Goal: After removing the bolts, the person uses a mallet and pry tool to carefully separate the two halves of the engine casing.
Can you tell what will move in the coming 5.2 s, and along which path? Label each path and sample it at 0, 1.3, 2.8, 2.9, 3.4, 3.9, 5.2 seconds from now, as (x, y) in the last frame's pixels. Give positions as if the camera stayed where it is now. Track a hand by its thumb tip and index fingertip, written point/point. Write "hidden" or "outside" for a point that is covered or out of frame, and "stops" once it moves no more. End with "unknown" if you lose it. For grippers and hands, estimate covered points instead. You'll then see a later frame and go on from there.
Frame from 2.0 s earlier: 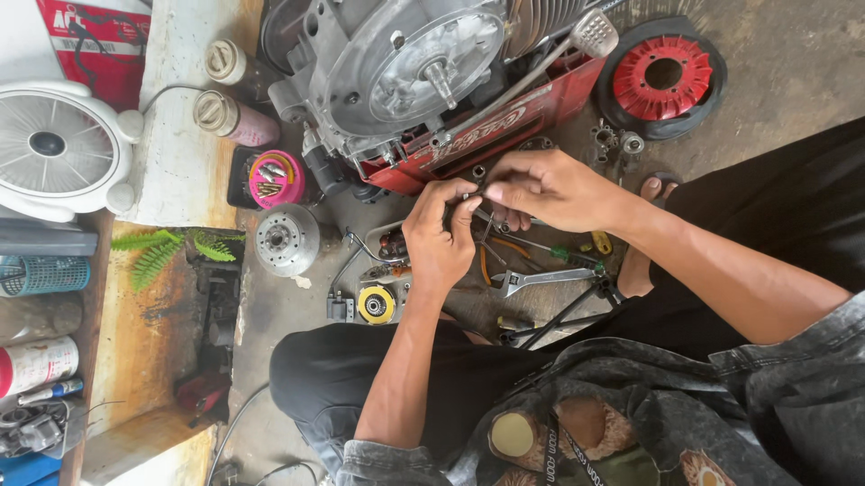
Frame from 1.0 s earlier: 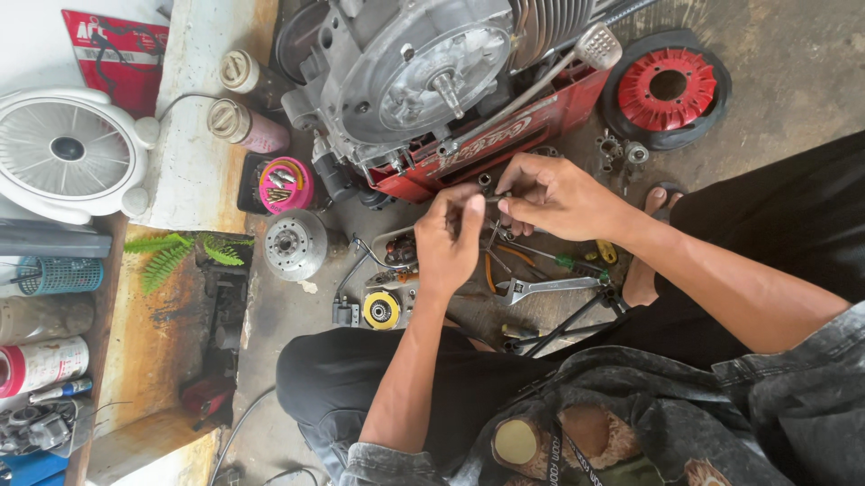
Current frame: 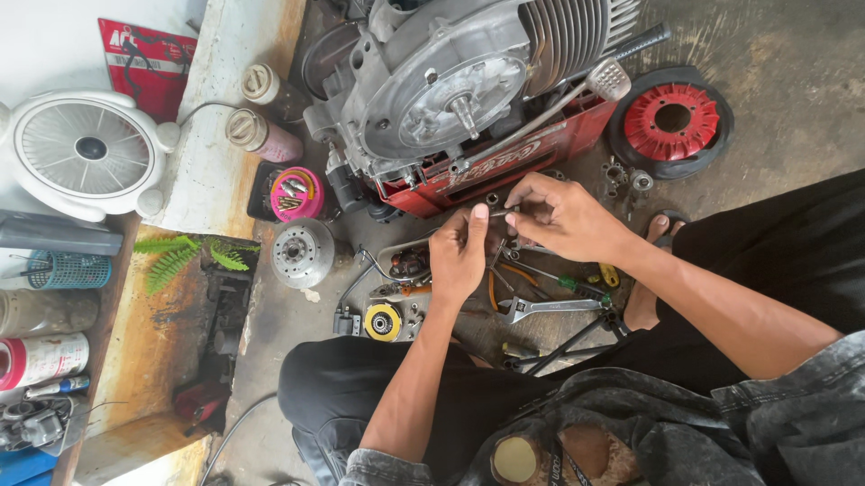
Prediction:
small metal bolt: (501, 212) (514, 197) hidden hidden hidden hidden hidden
left hand: (479, 209)/(492, 232) (453, 172)/(449, 161) (458, 178)/(451, 168) (458, 178)/(452, 168) (459, 177)/(452, 168) (460, 182)/(452, 168) (460, 186)/(451, 165)
right hand: (518, 222)/(509, 206) (516, 209)/(507, 197) (461, 176)/(459, 175) (462, 179)/(462, 177) (467, 178)/(465, 175) (466, 179)/(465, 171) (462, 176)/(461, 167)

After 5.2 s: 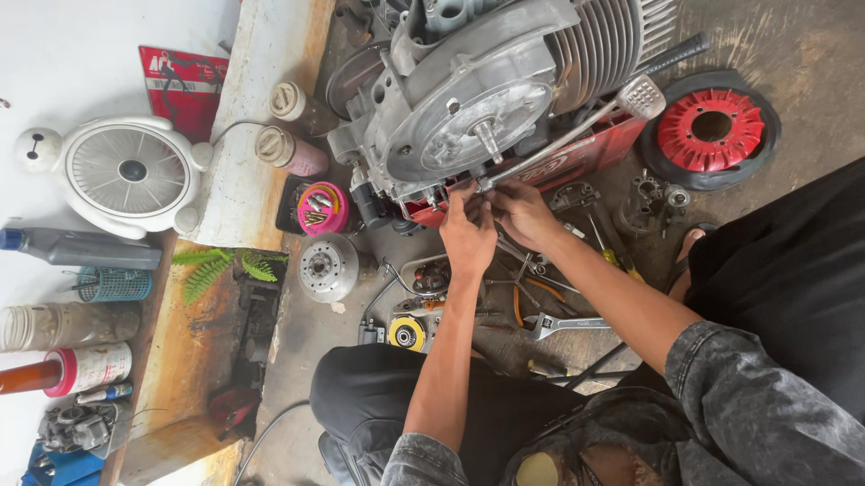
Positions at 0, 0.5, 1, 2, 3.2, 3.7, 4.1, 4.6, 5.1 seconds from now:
right hand: (484, 194)/(484, 185) (490, 187)/(489, 184) (487, 191)/(488, 185) (484, 192)/(483, 185) (499, 182)/(489, 193) (508, 178)/(498, 188) stops

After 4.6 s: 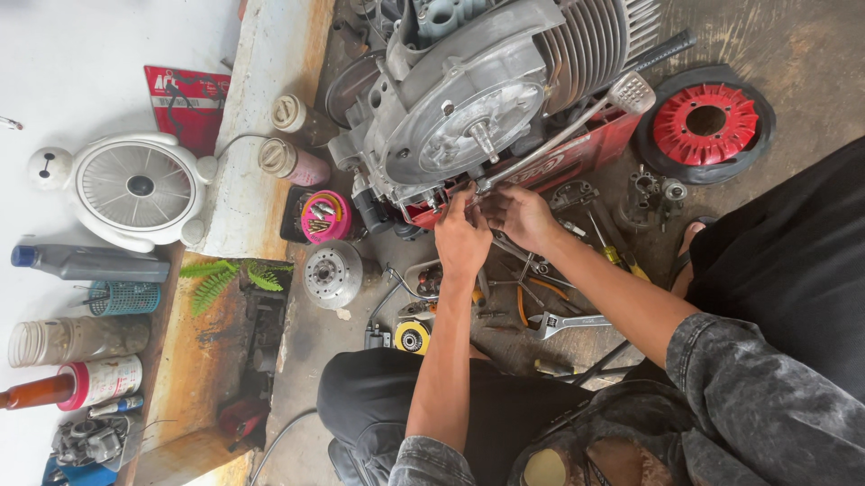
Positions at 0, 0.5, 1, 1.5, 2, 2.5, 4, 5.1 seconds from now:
left hand: (472, 210)/(474, 186) (471, 210)/(473, 186) (471, 209)/(474, 187) (476, 203)/(474, 186) (477, 192)/(470, 186) (473, 192)/(472, 186) stops
right hand: (499, 185)/(495, 189) (502, 186)/(497, 190) (484, 196)/(482, 192) (485, 194)/(479, 191) (484, 194)/(485, 195) (484, 192)/(485, 194) (487, 193)/(478, 197) (486, 195)/(477, 194)

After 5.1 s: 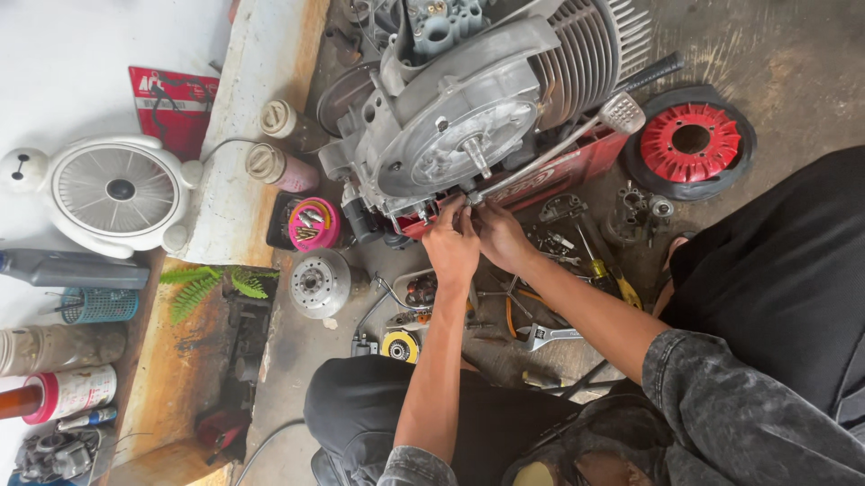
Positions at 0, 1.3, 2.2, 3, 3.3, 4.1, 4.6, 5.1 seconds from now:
silver combination wrench: hidden (506, 263) (506, 263) (498, 254) (500, 249) (491, 257) (471, 258) (481, 248)
right hand: (477, 204)/(468, 203) (529, 205)/(521, 206) (508, 265)/(513, 263) (504, 260)/(507, 250) (505, 249)/(504, 244) (484, 222)/(471, 229) (465, 223)/(454, 220) (472, 237)/(468, 235)

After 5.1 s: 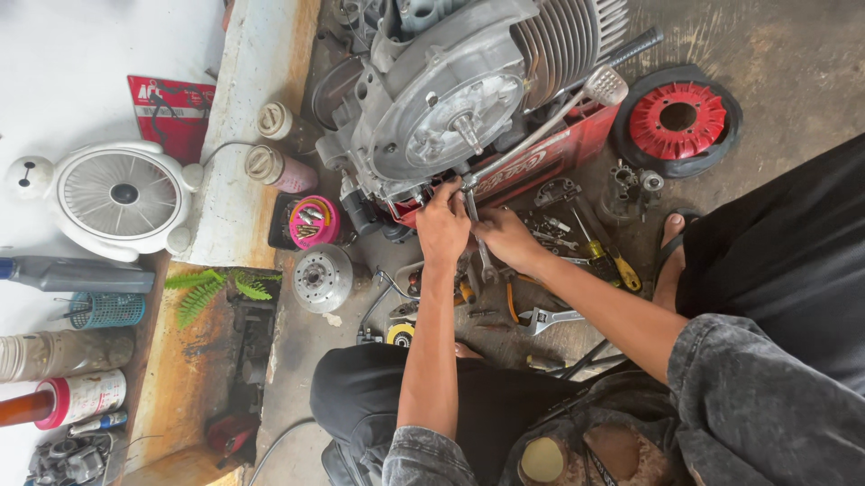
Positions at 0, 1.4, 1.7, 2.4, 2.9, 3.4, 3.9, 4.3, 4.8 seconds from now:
silver combination wrench: (478, 232) (504, 200) (505, 194) (467, 238) (464, 226) (462, 230) (467, 228) stops
left hand: (457, 196)/(461, 181) (459, 197)/(460, 186) (459, 196)/(459, 183) (459, 198)/(462, 183) (458, 199)/(462, 185) (459, 198)/(463, 186) (461, 197)/(464, 186) (423, 203)/(414, 197) (390, 201)/(363, 180)
right hand: (470, 222)/(466, 221) (506, 208)/(504, 218) (506, 199)/(504, 205) (464, 230)/(460, 224) (453, 233)/(445, 232) (450, 225)/(438, 221) (450, 235)/(441, 225) (454, 229)/(451, 234) (455, 232)/(452, 233)

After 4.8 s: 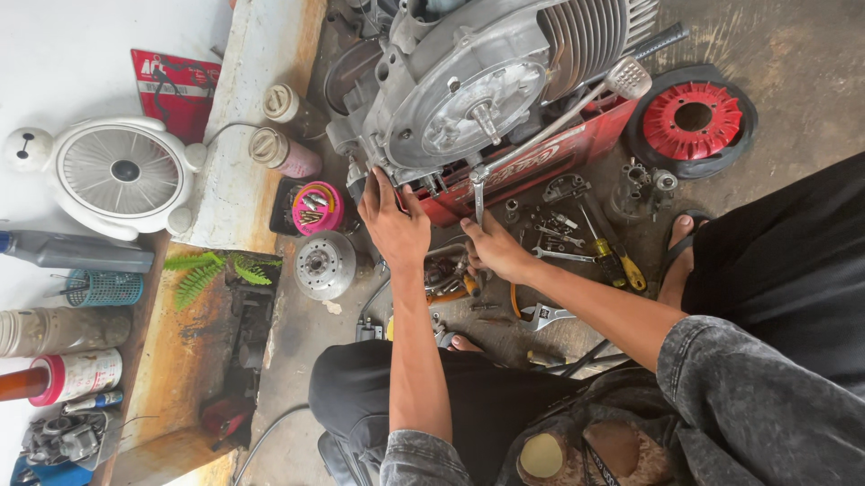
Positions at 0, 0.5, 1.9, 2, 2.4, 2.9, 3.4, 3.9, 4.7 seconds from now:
silver combination wrench: (480, 224) (481, 225) (515, 219) (505, 226) (467, 225) (453, 221) (451, 210) (451, 208) (459, 212)
right hand: (464, 223)/(461, 224) (462, 221)/(458, 223) (507, 214)/(501, 225) (501, 223)/(490, 230) (461, 219)/(453, 218) (448, 215)/(440, 215) (441, 208)/(436, 204) (442, 209)/(439, 202) (475, 209)/(444, 232)

